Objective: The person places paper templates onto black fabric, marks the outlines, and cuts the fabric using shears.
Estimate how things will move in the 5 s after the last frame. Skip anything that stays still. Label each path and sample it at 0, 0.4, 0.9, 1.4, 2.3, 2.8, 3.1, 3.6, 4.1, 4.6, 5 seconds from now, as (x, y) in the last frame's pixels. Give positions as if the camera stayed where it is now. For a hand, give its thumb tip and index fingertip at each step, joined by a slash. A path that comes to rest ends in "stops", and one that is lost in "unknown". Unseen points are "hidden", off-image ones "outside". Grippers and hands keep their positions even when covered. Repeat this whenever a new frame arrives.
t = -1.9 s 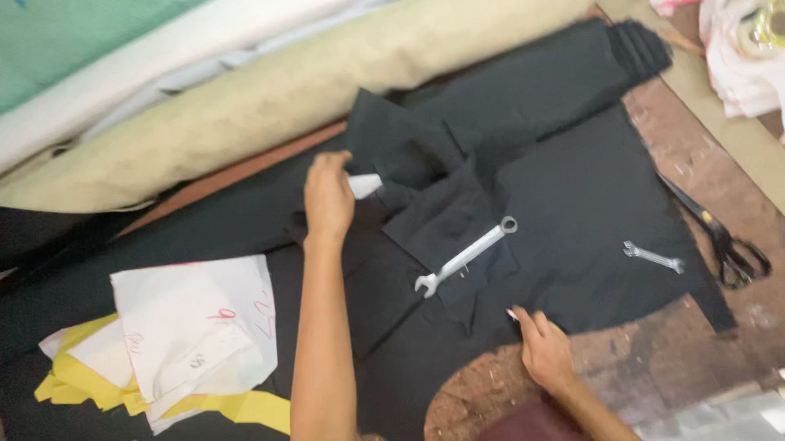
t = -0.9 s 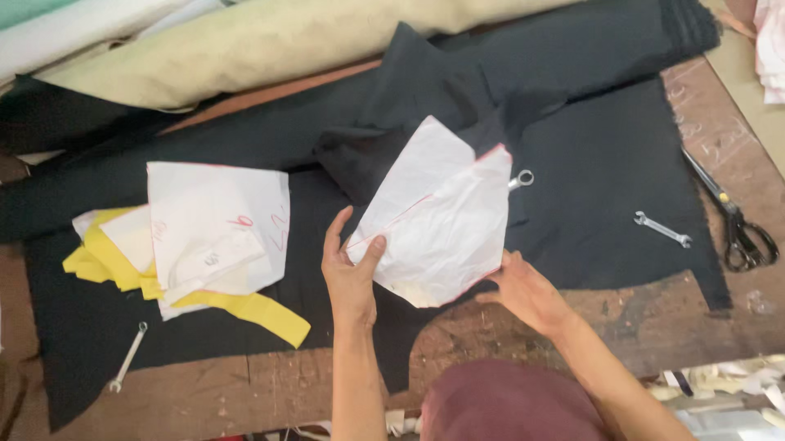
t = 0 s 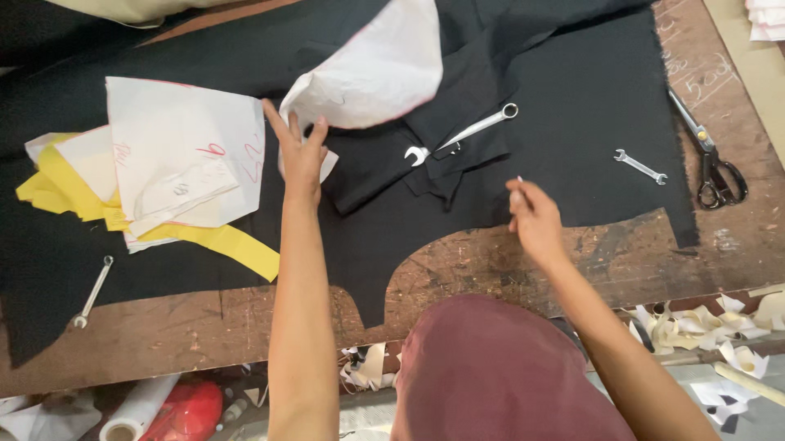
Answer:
long white paper template: (368, 76) (350, 88) stops
red marking pencil: (520, 183) (560, 182) (534, 173) stops
black tailor's shears: (706, 147) (706, 147) (706, 147) (706, 147) (706, 147) outside outside outside outside (778, 172) outside
small black fabric scrap: hidden hidden hidden hidden hidden hidden (676, 234) (657, 217) (657, 215) (656, 217) (653, 221)
left hand: (322, 125)/(279, 106) (391, 240)/(371, 213) (363, 293)/(332, 281) (356, 307)/(326, 292) (543, 229)/(545, 203) (620, 196)/(638, 167) (659, 233)/(663, 209) (671, 259)/(672, 237) stops
right hand: (513, 197)/(508, 188) (551, 204)/(554, 182) unknown

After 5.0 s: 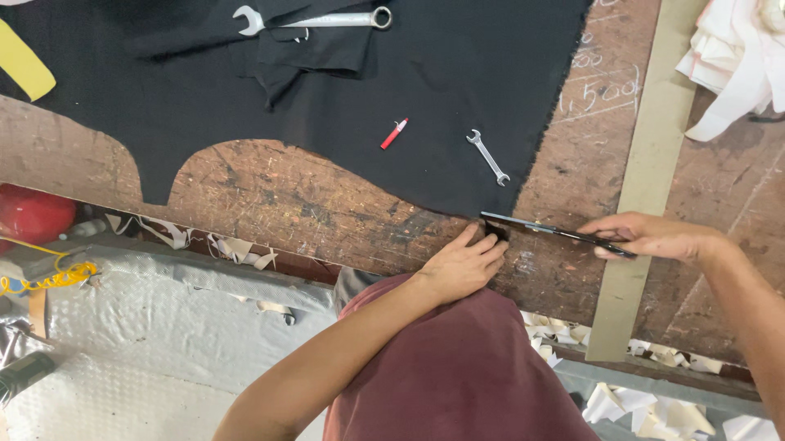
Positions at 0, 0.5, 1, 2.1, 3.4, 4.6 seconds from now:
black tailor's shears: (559, 233) (567, 232) (555, 234) (505, 226) (453, 224) (276, 168)
small black fabric scrap: (495, 232) (493, 234) (497, 233) (495, 241) (490, 254) (490, 254)
left hand: (484, 274)/(498, 255) (484, 279)/(491, 266) (482, 279)/(492, 267) (481, 281)/(488, 270) (420, 247)/(432, 237) (227, 231)/(221, 202)
right hand: (592, 256)/(580, 236) (608, 255)/(589, 238) (599, 257)/(581, 240) (547, 252)/(531, 237) (490, 244)/(477, 234) (301, 178)/(303, 178)

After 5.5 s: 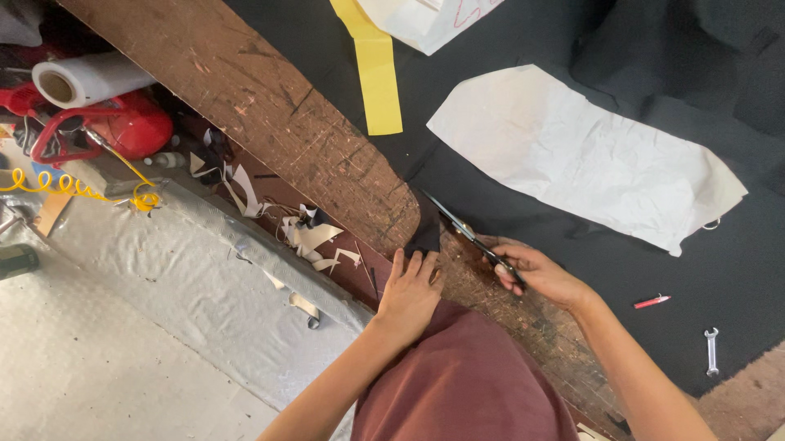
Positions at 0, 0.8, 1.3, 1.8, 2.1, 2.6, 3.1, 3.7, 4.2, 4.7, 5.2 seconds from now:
black tailor's shears: (476, 241) (467, 241) (534, 211) (535, 187) (496, 192) (477, 135) (486, 116) stops
black fabric sheet with roll: (577, 110) (577, 110) (577, 110) (577, 110) (577, 110) (577, 110) (577, 110) (577, 110) (577, 110) (577, 110) (625, 38)
triangular black fabric scrap: (424, 235) (415, 255) (438, 265) (324, 294) hidden hidden hidden hidden hidden hidden hidden
left hand: (431, 295)/(438, 269) (379, 295)/(372, 281) (408, 265)/(383, 254) (297, 305)/(264, 304) (280, 241)/(256, 226) (239, 41)/(225, 7) outside outside outside outside outside
right hand: (497, 267)/(484, 261) (501, 272)/(489, 258) (545, 258)/(554, 234) (546, 239)/(553, 217) (513, 243)/(514, 219) (457, 170)/(481, 154) (523, 314)/(537, 328) (534, 319)/(544, 323) (553, 310)/(559, 318) (567, 379)/(556, 381) (644, 348)/(629, 362)

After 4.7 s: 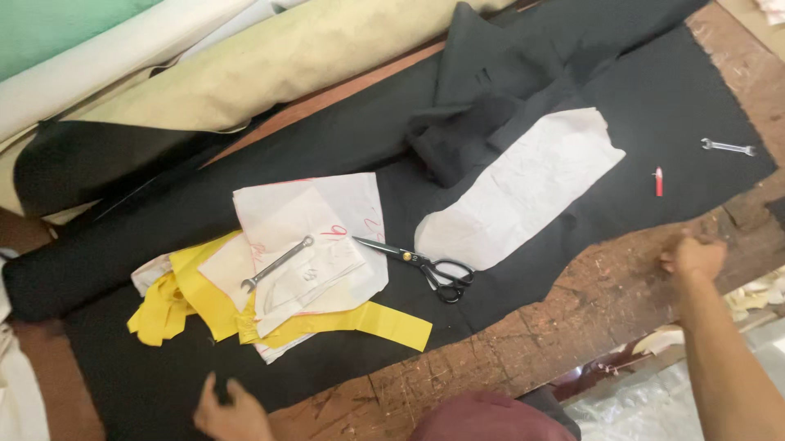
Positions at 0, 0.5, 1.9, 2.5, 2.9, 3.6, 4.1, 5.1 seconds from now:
black fabric sheet with roll: (405, 196) (403, 169) (406, 189) (409, 179) (405, 188) (409, 173) (398, 187) (392, 211)
left hand: (230, 374)/(210, 371) (223, 372)/(221, 373) (262, 376)/(237, 403) (276, 356)/(272, 362) (266, 370)/(250, 397) (272, 337)/(243, 357) (280, 385)/(238, 410) (336, 317)/(323, 316)
right hand: (683, 226)/(685, 236) (654, 157)/(669, 169) (709, 164)/(708, 164) (683, 167)/(685, 165) (683, 166)/(685, 166) (699, 157)/(706, 153) (712, 167)/(726, 159) (730, 147)/(767, 138)

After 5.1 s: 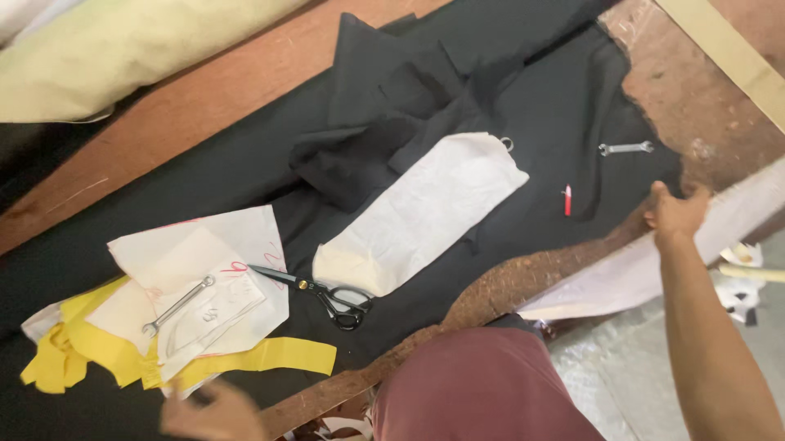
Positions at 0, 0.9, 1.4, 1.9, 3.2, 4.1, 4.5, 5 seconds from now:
long white paper template: (423, 214) (423, 214) (423, 214) (431, 189) (464, 198) stops
black fabric sheet with roll: (307, 233) (307, 164) (307, 164) (307, 164) (285, 161) (284, 140) stops
square white paper template with red writing: (202, 276) (202, 276) (202, 276) (202, 276) (202, 276) (202, 276) (174, 249) (176, 252)
pile of yellow and white templates: (116, 333) (116, 333) (116, 333) (116, 333) (116, 333) (116, 333) (111, 308) (128, 289)
bunch of cut black fabric pieces: (386, 116) (386, 116) (382, 22) (386, 50) (373, 61) (228, 251) stops
left hand: (223, 370)/(207, 372) (315, 269)/(305, 252) (376, 116)/(378, 89) (364, 120)/(375, 100) (223, 76)/(180, 43) (260, 346)/(212, 358) (228, 321)/(170, 313) (181, 299)/(141, 275)
right hand: (658, 177)/(693, 173) (632, 116)/(643, 108) (444, 89)/(449, 67) (406, 116)/(412, 80) (451, 127)/(451, 108) (447, 90)/(448, 62) (286, 328)/(248, 292) (218, 297)/(196, 269)

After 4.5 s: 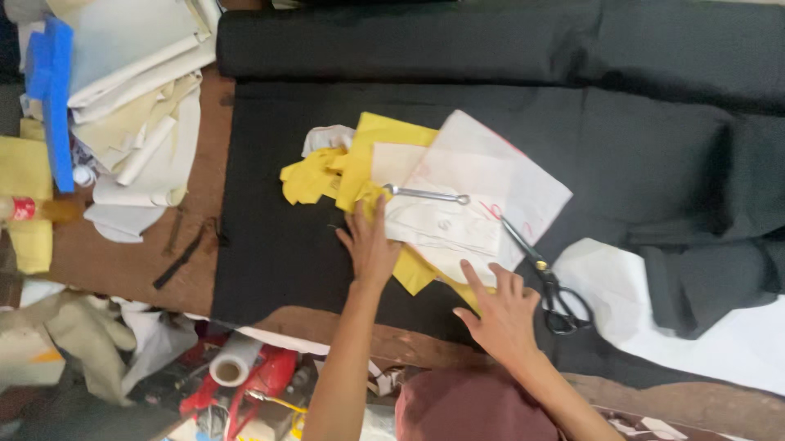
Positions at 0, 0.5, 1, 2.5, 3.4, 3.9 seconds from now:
square white paper template with red writing: (485, 196) (461, 181) (466, 187) (320, 225) (266, 192) (244, 215)
pile of yellow and white templates: (386, 178) (374, 153) (403, 143) (403, 143) (415, 101) (425, 116)
left hand: (403, 241)/(380, 198) (384, 188)/(379, 144) (260, 233)/(252, 212) (284, 226)/(266, 201) (252, 218)/(211, 197) (358, 132)/(323, 84)
right hand: (465, 309)/(473, 262) (418, 220)/(428, 189) (386, 320)/(389, 288) (379, 297)/(377, 277) (424, 157)/(434, 143) (539, 159)/(550, 150)

